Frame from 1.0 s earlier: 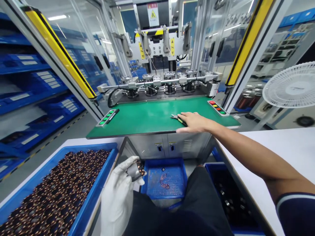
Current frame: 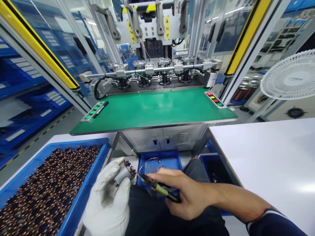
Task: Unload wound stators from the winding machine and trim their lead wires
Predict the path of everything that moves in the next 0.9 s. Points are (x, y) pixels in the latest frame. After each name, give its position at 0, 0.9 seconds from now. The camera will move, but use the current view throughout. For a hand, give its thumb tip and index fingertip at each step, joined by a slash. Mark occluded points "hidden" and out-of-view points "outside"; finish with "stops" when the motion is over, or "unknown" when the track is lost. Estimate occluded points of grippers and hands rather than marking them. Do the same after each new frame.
wound stator with silver casing: (125, 174) (126, 181)
left hand: (128, 174)/(117, 167) (134, 184)/(119, 174)
right hand: (167, 205)/(145, 178) (173, 213)/(142, 187)

